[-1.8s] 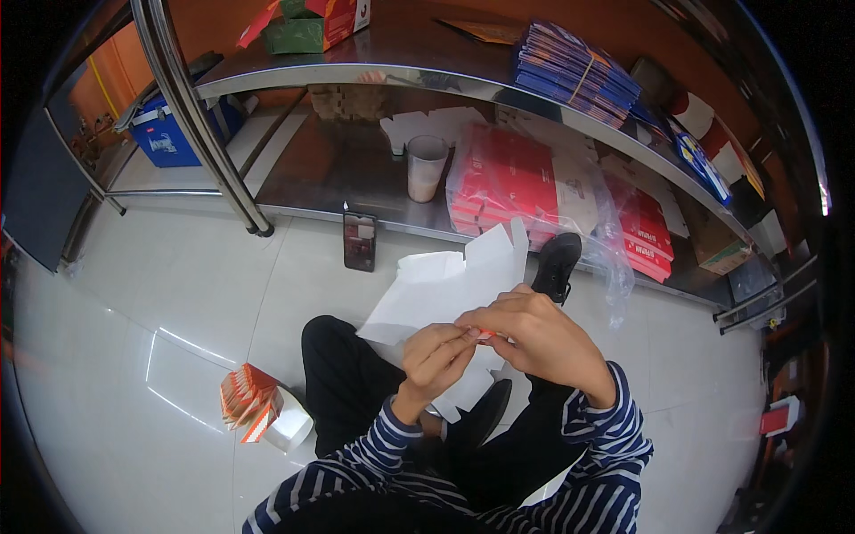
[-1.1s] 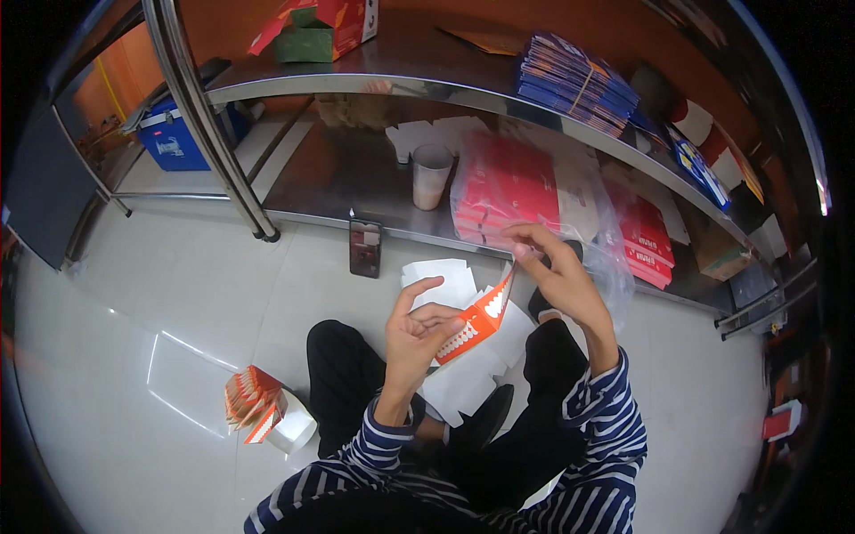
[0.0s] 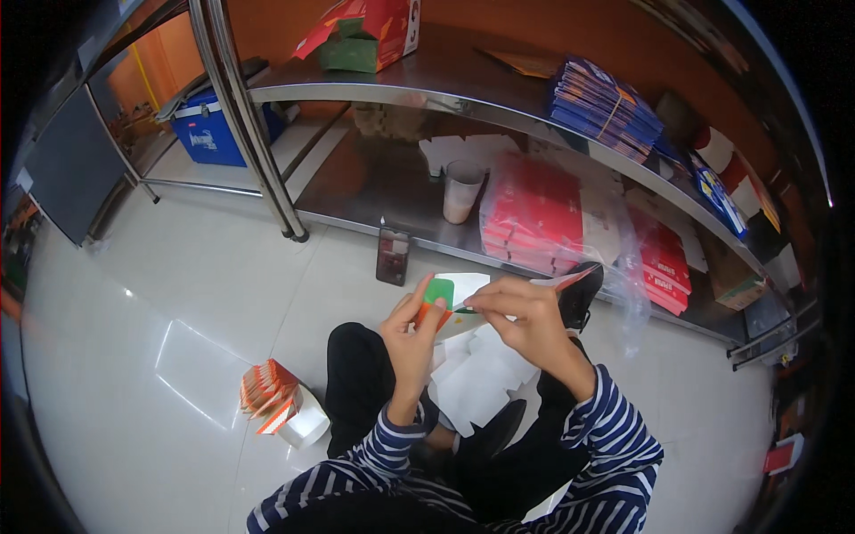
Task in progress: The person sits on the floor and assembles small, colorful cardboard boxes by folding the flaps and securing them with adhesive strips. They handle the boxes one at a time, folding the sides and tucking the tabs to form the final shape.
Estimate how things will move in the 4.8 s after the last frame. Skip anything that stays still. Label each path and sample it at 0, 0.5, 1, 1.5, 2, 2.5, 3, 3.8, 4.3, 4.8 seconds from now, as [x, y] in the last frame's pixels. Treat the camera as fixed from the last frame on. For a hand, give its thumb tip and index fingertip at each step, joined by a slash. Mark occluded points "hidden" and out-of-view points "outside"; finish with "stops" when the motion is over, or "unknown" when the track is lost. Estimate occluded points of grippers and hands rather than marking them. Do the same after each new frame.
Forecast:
orange, green and yellow cardboard box: [470, 302] [489, 249] [493, 250] [489, 257] [495, 258] [496, 247] [497, 256] [523, 294] [490, 267] [480, 249]
left hand: [444, 303]/[431, 275] [462, 336]/[472, 303] [460, 341]/[477, 307] [458, 343]/[475, 304] [467, 345]/[476, 307] [464, 340]/[461, 311] [463, 339]/[460, 314] [469, 333]/[470, 316] [432, 328]/[430, 316] [398, 308]/[403, 294]
right hand: [485, 315]/[474, 301] [485, 333]/[473, 324] [488, 337]/[477, 329] [484, 329]/[476, 319] [479, 338]/[476, 325] [480, 334]/[474, 319] [485, 328]/[475, 319] [480, 314]/[488, 311] [547, 290]/[547, 248] [536, 274]/[584, 199]

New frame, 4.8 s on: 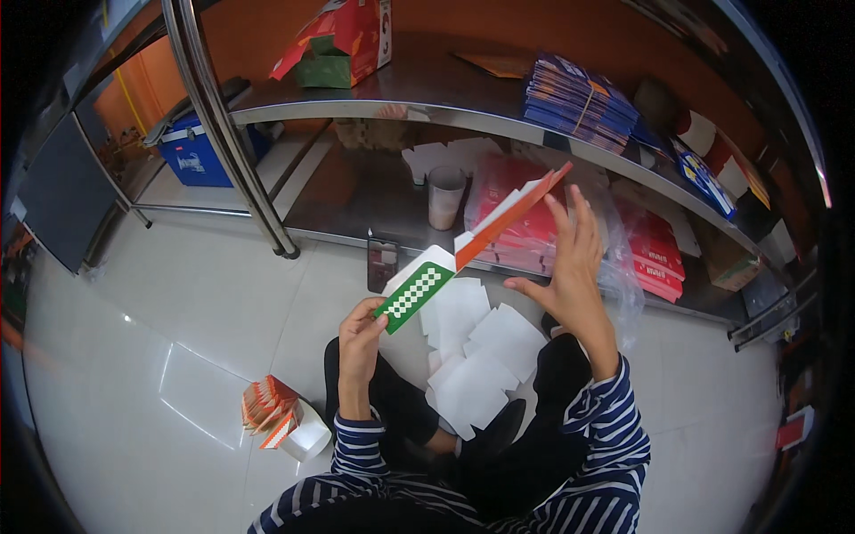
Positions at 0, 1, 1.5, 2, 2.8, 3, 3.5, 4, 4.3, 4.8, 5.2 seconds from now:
orange, green and yellow cardboard box: [461, 254] [469, 305] [454, 302] [450, 297] [395, 250] [403, 251] [464, 316] [478, 306] [479, 304] [499, 299] [498, 301]
left hand: [385, 318]/[389, 304] [451, 322]/[445, 313] [452, 323]/[453, 319] [449, 322]/[458, 316] [393, 318]/[391, 300] [388, 313]/[382, 287] [436, 321]/[432, 311] [448, 340]/[452, 336] [454, 343]/[459, 341] [461, 343]/[461, 344] [454, 340]/[450, 328]
right hand: [517, 274]/[558, 196] [496, 300]/[495, 293] [472, 331]/[473, 324] [481, 326]/[473, 319] [521, 258]/[536, 223] [476, 289]/[467, 277] [465, 322]/[459, 302] [466, 325]/[459, 316] [471, 329]/[464, 321] [474, 333]/[471, 325] [466, 343]/[461, 324]

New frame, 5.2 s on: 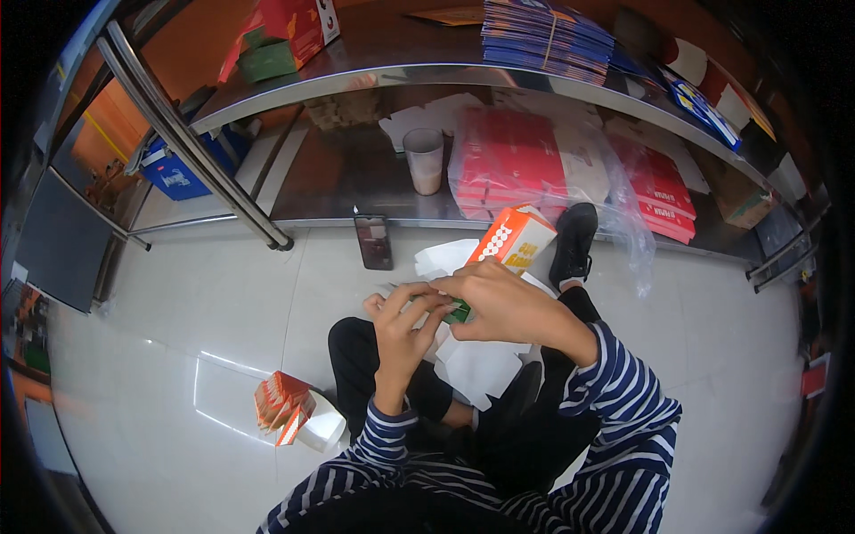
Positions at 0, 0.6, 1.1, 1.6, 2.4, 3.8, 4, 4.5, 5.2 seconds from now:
orange, green and yellow cardboard box: [488, 264] [430, 287] [426, 288] [414, 240] [418, 247] [402, 287] [417, 292] [393, 272] [401, 253]
left hand: [448, 312]/[440, 300] [381, 297]/[367, 278] [389, 288]/[384, 279] [407, 324]/[403, 293] [412, 332]/[408, 300] [418, 308]/[406, 284] [420, 302]/[407, 280] [416, 310]/[410, 297] [415, 313]/[416, 303]
right hand: [457, 315]/[450, 295] [478, 297]/[462, 282] [430, 294]/[428, 282] [436, 317]/[425, 300] [436, 319]/[424, 310] [437, 289]/[433, 268] [435, 273]/[441, 268] [434, 286]/[432, 280] [438, 311]/[432, 307]

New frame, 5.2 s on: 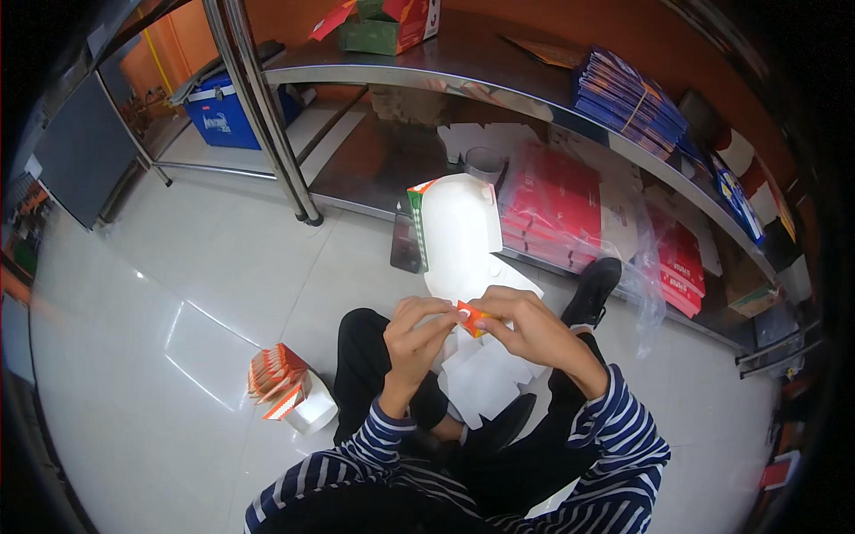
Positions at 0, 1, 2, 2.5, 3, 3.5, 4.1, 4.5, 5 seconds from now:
orange, green and yellow cardboard box: [458, 260] [449, 265] [438, 290] [510, 348] [490, 366] [427, 392] [357, 427] [324, 409] [313, 410]
left hand: [453, 321]/[461, 312] [451, 321]/[451, 308] [459, 342]/[462, 319] [479, 377]/[481, 317] [459, 311]/[455, 309] [401, 392]/[383, 342] [297, 386]/[278, 366] [287, 377]/[277, 374] [284, 379]/[278, 376]
right hand: [481, 324]/[473, 319] [464, 332]/[462, 321] [539, 262]/[543, 213] [523, 268]/[521, 247] [500, 286]/[495, 271] [455, 351]/[455, 347] [378, 398]/[356, 401] [342, 389]/[322, 389] [322, 385]/[319, 378]

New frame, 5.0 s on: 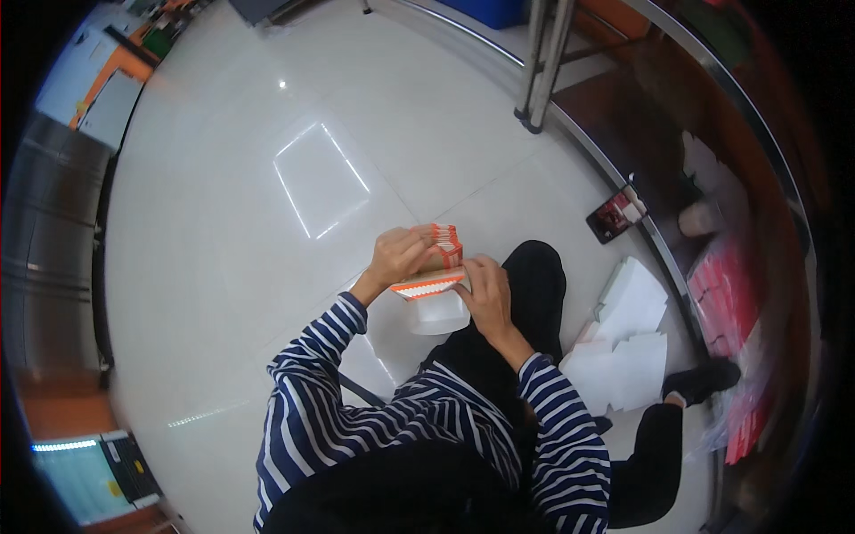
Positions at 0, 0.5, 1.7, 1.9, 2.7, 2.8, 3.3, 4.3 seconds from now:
orange, green and yellow cardboard box: [433, 296] [414, 286] [443, 284] stops
orange, green and yellow cardboard box: [615, 372] [615, 372] [615, 372] [618, 365] [647, 380] [643, 389] [633, 350] [611, 377]
left hand: [433, 250]/[429, 243] [423, 257]/[417, 238] [579, 336]/[570, 336] [630, 335]/[622, 341] [678, 348]/[679, 331] [675, 353]/[675, 341] [669, 361]/[672, 354] [580, 384]/[583, 390]
right hand: [468, 280]/[472, 273] [407, 307]/[413, 285] [632, 455]/[643, 449] [637, 389]/[656, 370] [716, 337]/[713, 334] [711, 342]/[708, 337] [685, 366]/[685, 363] [656, 343]/[666, 334]

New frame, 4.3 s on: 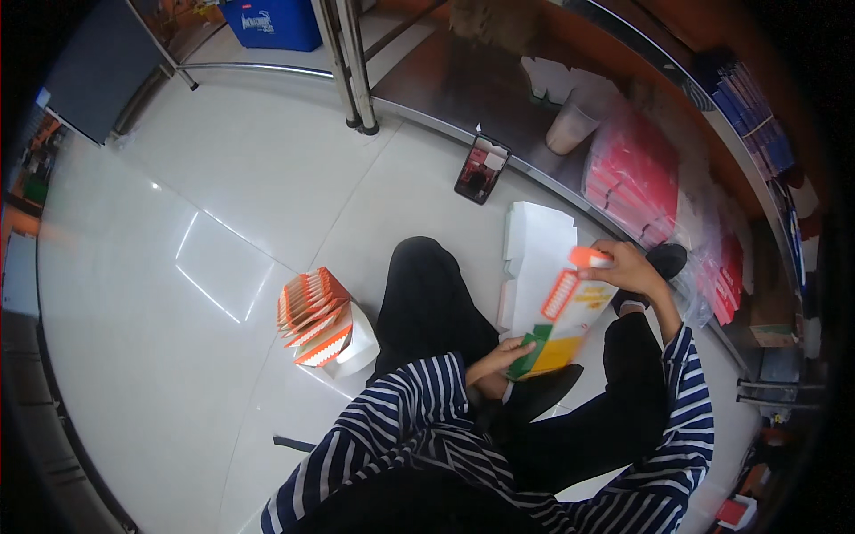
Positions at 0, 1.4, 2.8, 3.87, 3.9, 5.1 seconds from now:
orange, green and yellow cardboard box: [561, 320] [587, 321] [577, 360] [549, 329] [551, 331] [555, 323]
left hand: [533, 344]/[542, 345] [537, 345]/[534, 297] [557, 343]/[558, 329] [408, 197]/[443, 207] [406, 201]/[441, 211] [568, 331]/[569, 328]
right hand: [585, 277]/[591, 260] [639, 313]/[635, 297] [573, 325]/[576, 303] [564, 267]/[560, 246] [567, 264]/[563, 246] [608, 318]/[598, 306]

